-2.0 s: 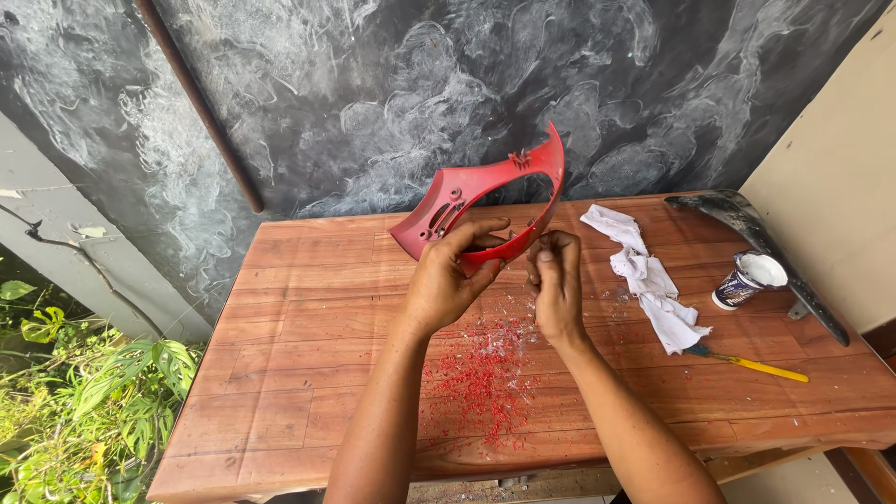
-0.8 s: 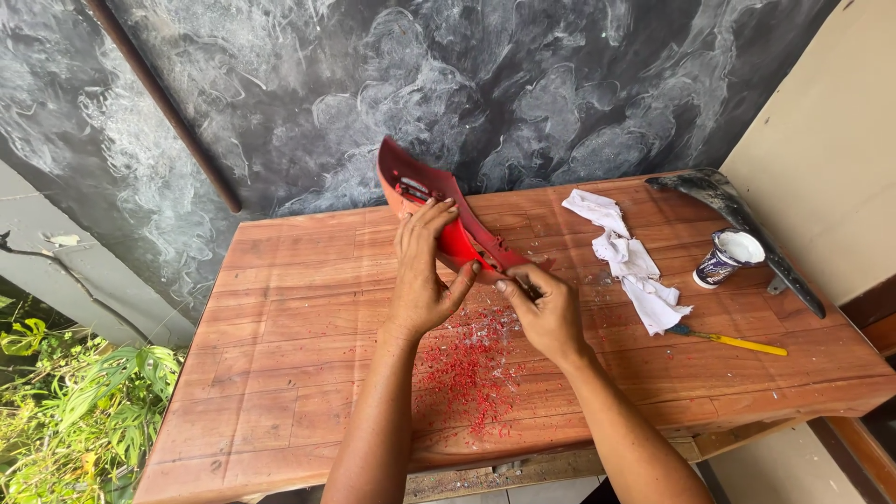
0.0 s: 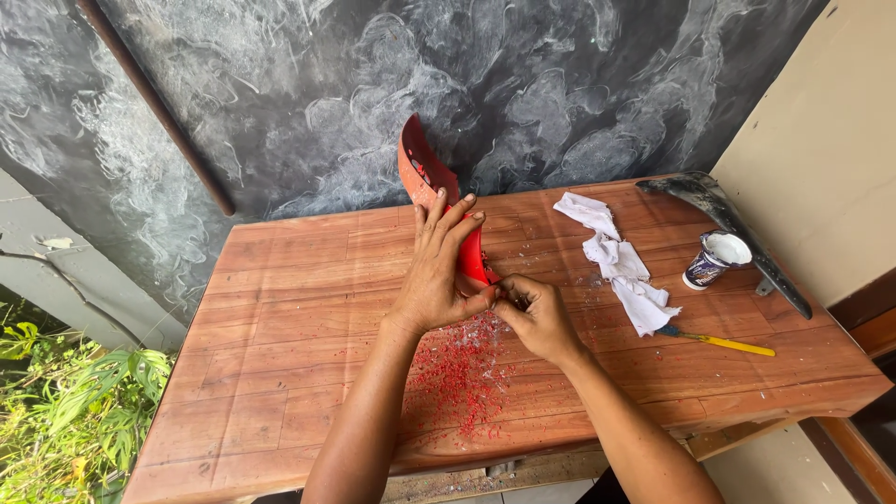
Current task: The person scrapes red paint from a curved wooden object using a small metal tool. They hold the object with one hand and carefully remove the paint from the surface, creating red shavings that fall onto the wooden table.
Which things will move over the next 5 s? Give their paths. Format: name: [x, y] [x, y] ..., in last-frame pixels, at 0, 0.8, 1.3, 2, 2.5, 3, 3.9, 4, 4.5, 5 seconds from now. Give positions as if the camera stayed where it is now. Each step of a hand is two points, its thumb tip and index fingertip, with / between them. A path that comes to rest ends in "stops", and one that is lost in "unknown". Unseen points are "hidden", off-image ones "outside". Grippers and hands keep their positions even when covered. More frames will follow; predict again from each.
orange and black utility knife: hidden [526, 285] [558, 271] [566, 273] [569, 277] [563, 275] [556, 271] [556, 271] [567, 273] [573, 280]
left hand: [497, 292]/[485, 213] [503, 295]/[496, 223] [507, 302]/[499, 225] [508, 302]/[503, 242] [505, 297]/[498, 251] stops
right hand: [490, 300]/[489, 301] [520, 292]/[499, 270] [511, 291]/[502, 288] [514, 294]/[507, 289] [515, 291]/[502, 286] [517, 292]/[505, 290] [516, 286]/[503, 287] [515, 285]/[500, 285] [518, 294]/[507, 290] [518, 298]/[504, 287]

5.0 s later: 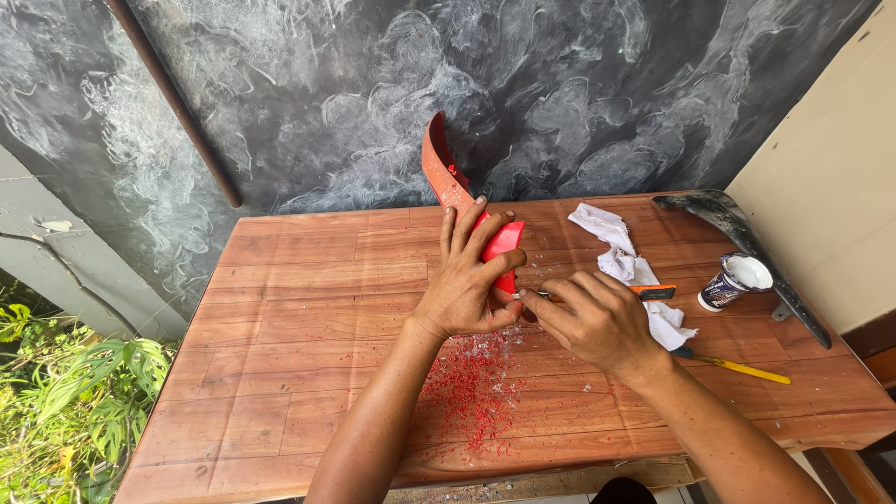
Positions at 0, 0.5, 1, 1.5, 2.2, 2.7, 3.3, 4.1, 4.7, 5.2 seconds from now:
orange and black utility knife: [596, 293] [586, 286] [537, 306] [587, 290] [588, 289] [588, 292] [579, 289] [572, 288] [569, 283] [567, 280]
right hand: [537, 307]/[525, 295] [538, 297]/[528, 292] [528, 317]/[518, 293] [539, 298]/[528, 287] [530, 301]/[523, 298] [530, 300]/[520, 291] [530, 298]/[515, 295] [526, 293]/[513, 286] stops

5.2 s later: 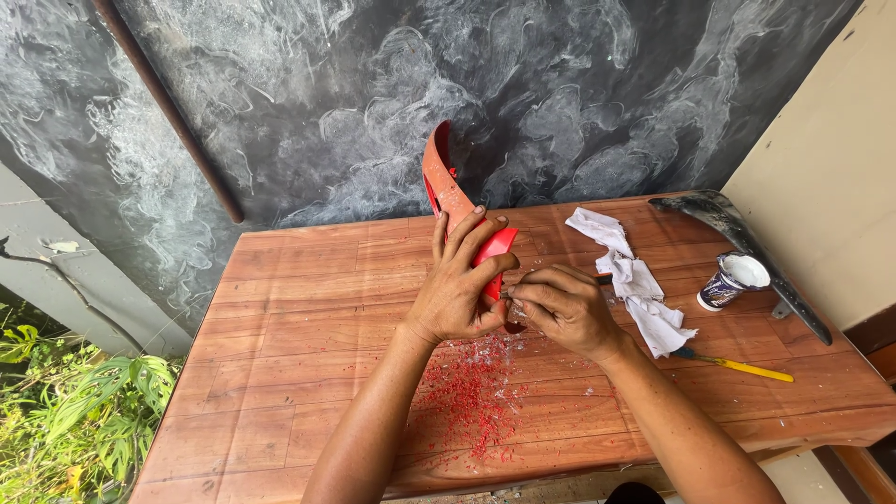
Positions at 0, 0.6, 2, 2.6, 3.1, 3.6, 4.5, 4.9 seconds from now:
orange and black utility knife: [560, 286] [567, 287] [578, 290] [578, 292] [582, 291] [571, 294] stops

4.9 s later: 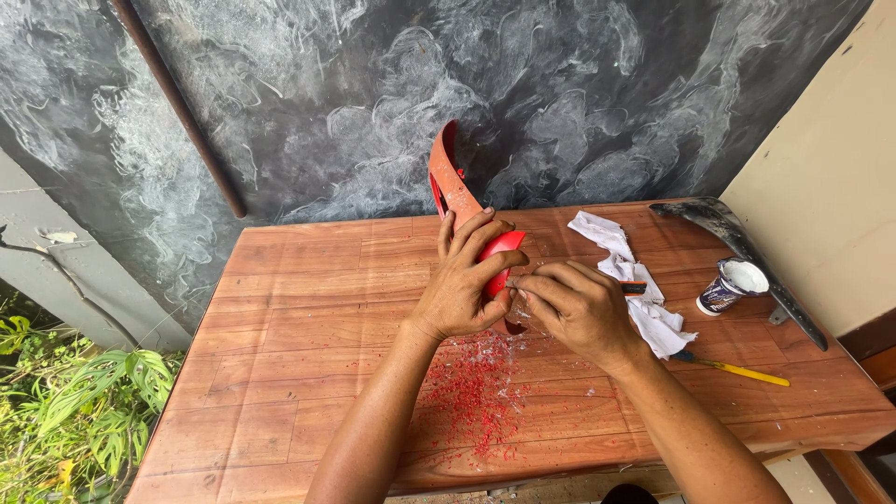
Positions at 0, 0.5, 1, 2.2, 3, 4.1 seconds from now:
left hand: [514, 294]/[526, 262] [515, 292]/[526, 260] [516, 284]/[526, 259] [511, 293]/[523, 231] [510, 286]/[517, 231] [508, 276]/[515, 234]

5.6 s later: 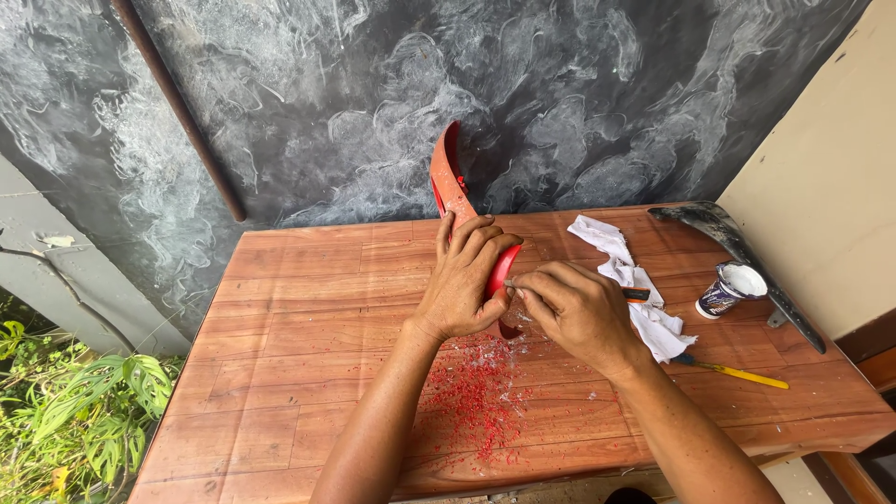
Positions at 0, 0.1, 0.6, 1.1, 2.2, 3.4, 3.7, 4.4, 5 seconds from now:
left hand: [512, 293]/[520, 243] [513, 293]/[522, 243] [511, 281]/[519, 244] [512, 276]/[514, 248] [510, 284]/[510, 248] [503, 302]/[515, 247] [506, 290]/[512, 250] [508, 267]/[506, 253] [511, 270]/[508, 251]
right hand: [526, 286]/[519, 285] [527, 287]/[520, 285] [525, 281]/[521, 275] [526, 271]/[518, 267] [526, 275]/[516, 273] [524, 290]/[516, 291] [524, 282]/[517, 282] [526, 264]/[516, 262] [525, 269]/[519, 266]

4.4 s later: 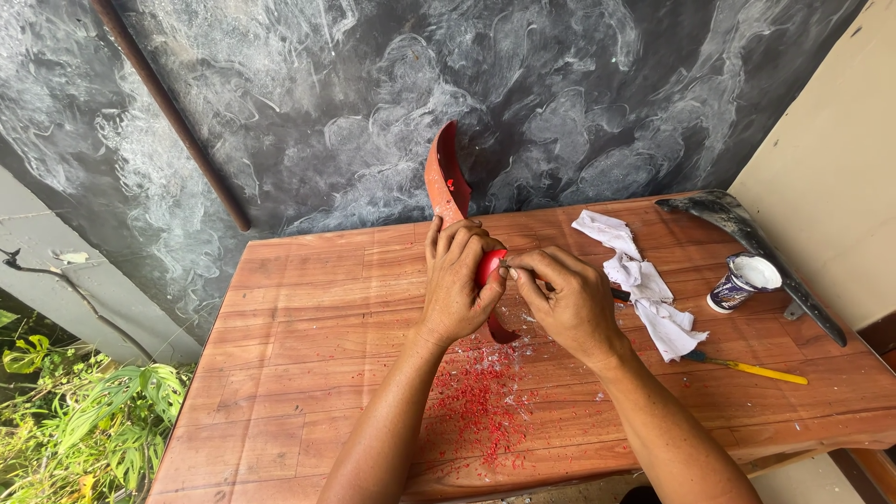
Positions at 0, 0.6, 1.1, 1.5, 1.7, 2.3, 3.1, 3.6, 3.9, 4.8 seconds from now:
orange and black utility knife: [566, 281] [573, 281] [570, 280] [563, 286] [562, 284] [565, 285] [567, 285] [570, 283] [553, 277] [550, 292]
left hand: [505, 268]/[502, 255] [507, 272]/[504, 253] [505, 266]/[496, 260] [508, 275]/[499, 257] [506, 275]/[501, 257] [509, 274]/[502, 256] [510, 272]/[503, 258] [510, 266]/[501, 255] [513, 271]/[515, 249] [521, 348]/[521, 254]
right hand: [521, 265]/[511, 263] [520, 270]/[515, 268] [520, 264]/[513, 263] [519, 275]/[510, 268] [517, 275]/[509, 269] [520, 273]/[513, 272] [521, 272]/[516, 273] [531, 260]/[522, 255] [540, 271]/[536, 256] [517, 279]/[517, 283]

